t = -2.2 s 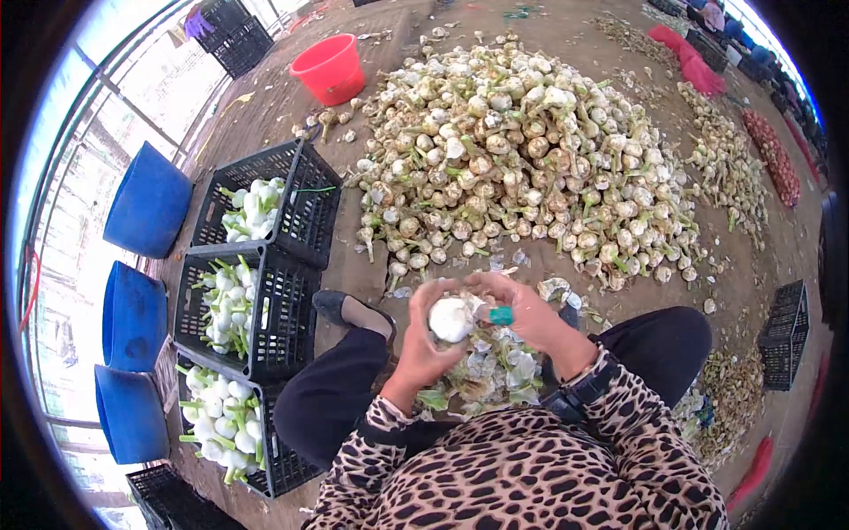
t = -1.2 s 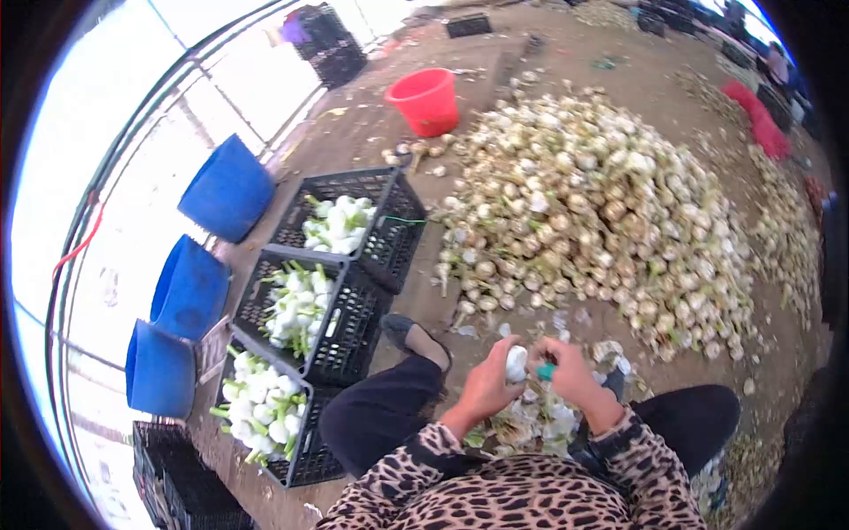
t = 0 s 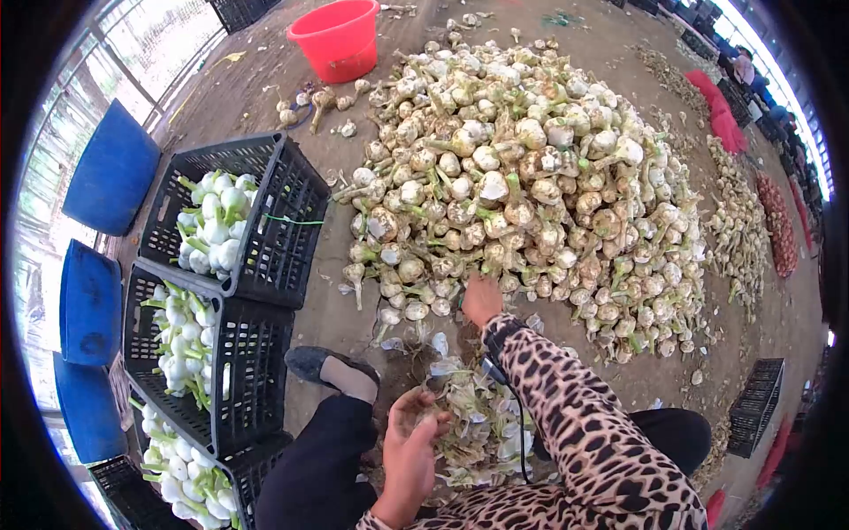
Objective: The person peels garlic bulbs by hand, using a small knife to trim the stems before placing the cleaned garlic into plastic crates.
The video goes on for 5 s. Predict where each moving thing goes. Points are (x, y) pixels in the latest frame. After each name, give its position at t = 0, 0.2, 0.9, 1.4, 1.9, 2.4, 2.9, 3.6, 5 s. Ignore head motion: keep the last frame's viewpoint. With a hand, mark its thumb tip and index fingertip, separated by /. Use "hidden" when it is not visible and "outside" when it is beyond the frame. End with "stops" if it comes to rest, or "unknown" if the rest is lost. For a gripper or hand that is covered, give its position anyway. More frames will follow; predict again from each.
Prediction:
garlic bulb: hidden hidden (502, 458) (508, 477) (508, 483) (506, 498) (496, 492) (499, 492) (510, 481)
small green knife: hidden hidden (544, 464) (546, 481) (562, 488) (576, 493) (631, 424) (584, 427) (550, 475)
left hand: (431, 419)/(419, 394) (429, 418)/(417, 393) (512, 475)/(487, 450) (521, 491)/(491, 473) (479, 464)/(516, 455) (488, 488)/(513, 459) (476, 503)/(498, 464) (487, 501)/(502, 465) (504, 491)/(504, 468)
right hand: (472, 288)/(474, 271) (476, 287)/(475, 267) (528, 461)/(518, 447) (531, 479)/(522, 468) (539, 488)/(528, 476) (551, 497)/(532, 481) (620, 412)/(597, 403) (574, 426)/(582, 410) (535, 478)/(532, 458)

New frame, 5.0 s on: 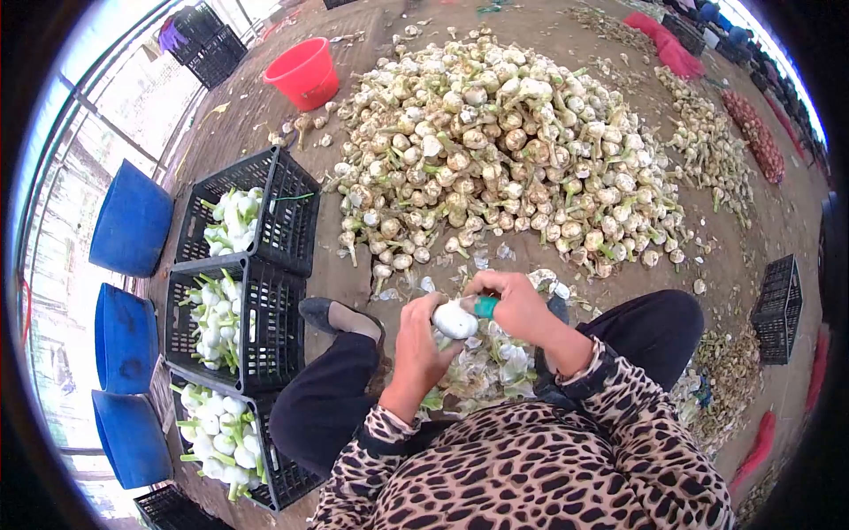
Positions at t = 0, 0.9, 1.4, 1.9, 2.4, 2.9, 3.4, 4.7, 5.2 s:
garlic bulb: hidden hidden hidden (421, 232) (433, 307) (438, 318) (434, 298) (428, 314) (460, 338)
small green knife: (486, 307) (473, 341) (456, 169) (453, 224) (484, 329) (476, 319) (482, 309) (470, 322) (498, 281)
left hand: (459, 341)/(437, 295) (275, 266)/(284, 254) (405, 289)/(404, 281) (404, 291)/(398, 281) (456, 329)/(413, 290) (463, 345)/(416, 301) (410, 305)/(439, 302) (404, 309)/(426, 296) (461, 356)/(448, 304)
right hand: (469, 308)/(464, 293) (480, 340)/(465, 340) (459, 167)/(459, 155) (434, 222)/(430, 214) (460, 320)/(461, 299) (452, 313)/(457, 311) (462, 295)/(458, 281) (467, 315)/(459, 298) (507, 273)/(504, 263)

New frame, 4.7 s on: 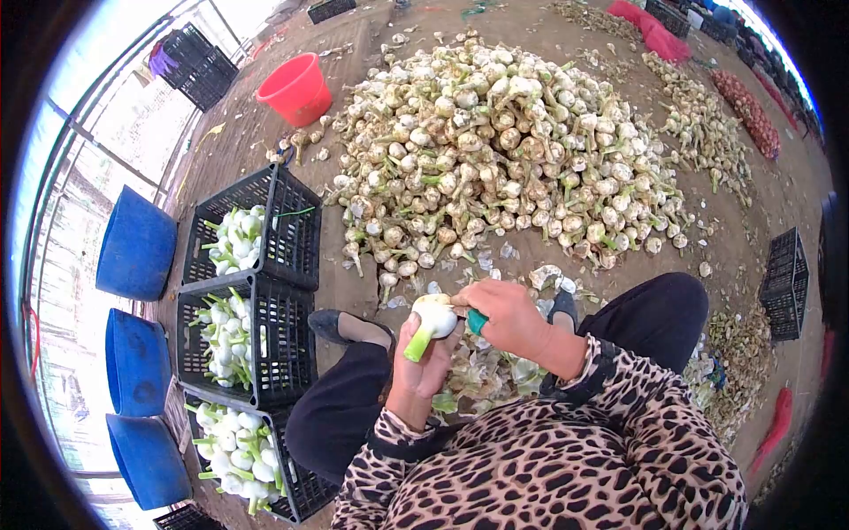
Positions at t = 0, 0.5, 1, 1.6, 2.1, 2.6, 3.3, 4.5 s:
garlic bulb: (434, 317) (467, 338) (440, 311) hidden hidden hidden hidden hidden
garlic bulb: hidden hidden hidden hidden hidden (426, 250) (449, 314) (449, 318)
small green knife: (476, 321) (501, 279) (477, 328) (291, 269) (435, 196) (456, 235) (478, 310) (496, 296)
left hand: (410, 313)/(431, 299) (469, 355)/(454, 305) (436, 320)/(423, 303) (363, 320)/(362, 311) (384, 298)/(376, 291) (415, 296)/(415, 286) (462, 338)/(432, 310) (432, 317)/(451, 302)
right hand: (472, 315)/(463, 298) (510, 271)/(507, 261) (455, 324)/(446, 294) (277, 266)/(274, 267) (439, 187)/(437, 175) (438, 234)/(431, 229) (458, 301)/(454, 306) (485, 286)/(481, 277)

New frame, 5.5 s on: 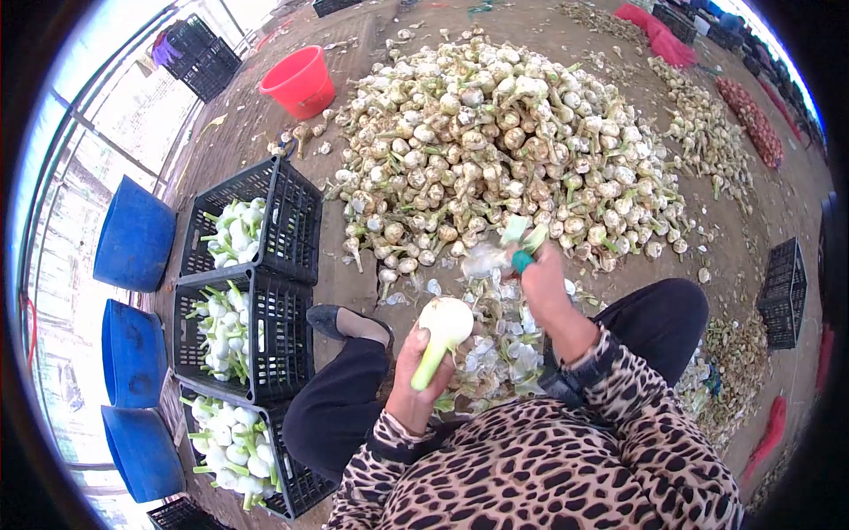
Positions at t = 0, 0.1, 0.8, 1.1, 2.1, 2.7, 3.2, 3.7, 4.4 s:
small green knife: (523, 261) (516, 275) (478, 305) (488, 312) (508, 305) (472, 315) (481, 346) (490, 338) (482, 332)
left hand: (423, 330)/(448, 302) (431, 332)/(451, 303) (420, 314)/(444, 302) (421, 312)/(438, 298) (459, 336)/(442, 299) (458, 341)/(432, 303) (457, 337)/(426, 294) (453, 340)/(428, 296) (459, 347)/(441, 299)
right hand: (507, 252)/(507, 242) (506, 263)/(509, 243) (483, 292)/(472, 280) (476, 305)/(469, 280) (511, 292)/(504, 281) (477, 304)/(471, 291) (481, 331)/(462, 321) (484, 323)/(467, 303) (479, 319)/(459, 309)

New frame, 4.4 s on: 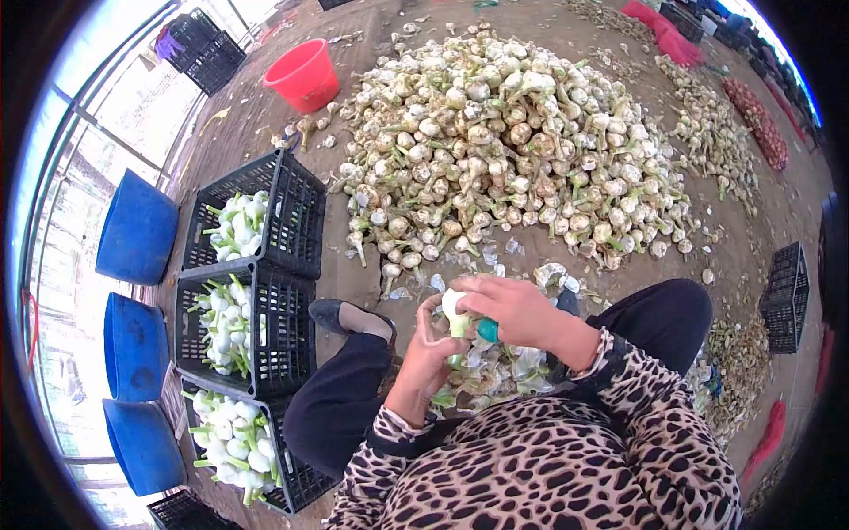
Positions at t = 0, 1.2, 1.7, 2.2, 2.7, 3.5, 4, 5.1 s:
small green knife: (487, 330) (482, 321) (493, 320) (492, 283) (485, 313) hidden hidden (476, 311)
left hand: (463, 345)/(445, 296) (468, 340)/(445, 295) (468, 339)/(445, 290) (468, 339)/(443, 293) (473, 341)/(451, 300) (401, 314)/(382, 297) (406, 295)/(397, 284) (463, 333)/(430, 298)
right hand: (484, 316)/(464, 307) (480, 313)/(473, 301) (486, 312)/(474, 288) (495, 279)/(493, 268) (469, 307)/(459, 304) (453, 342)/(452, 340) (448, 229)/(440, 223) (455, 304)/(454, 309)

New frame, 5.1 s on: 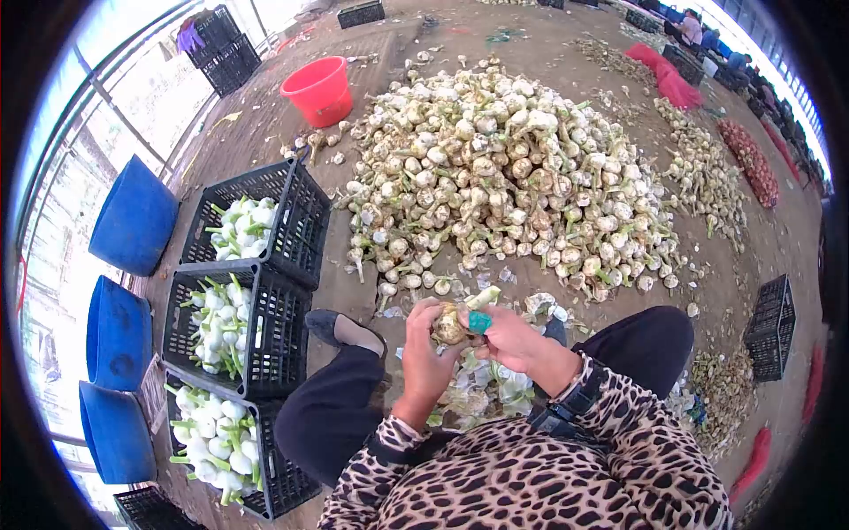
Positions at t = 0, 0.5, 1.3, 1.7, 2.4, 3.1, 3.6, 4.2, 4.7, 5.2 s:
garlic bulb: (451, 325) (448, 333) (450, 330) (447, 327) (439, 327) (468, 349) (453, 340) hidden hidden hidden
small green knife: (478, 322) (482, 335) (488, 333) (504, 326) (478, 333) (475, 332) (473, 332) (440, 300) (427, 293) hidden
left hand: (463, 344)/(436, 308) (470, 359)/(433, 317) (441, 330)/(442, 314) (434, 327)/(445, 311) (423, 319)/(436, 308) (477, 366)/(456, 317) (451, 355)/(442, 316) (441, 337)/(410, 313) (415, 319)/(393, 300) (425, 284)/(419, 284)
right hand: (460, 315)/(457, 320) (462, 327)/(459, 325) (468, 326)/(465, 314) (481, 329)/(473, 321) (471, 328)/(465, 311) (515, 306)/(513, 299) (461, 331)/(460, 320) (430, 293)/(419, 304) (422, 291)/(428, 293) (488, 166)/(488, 152)

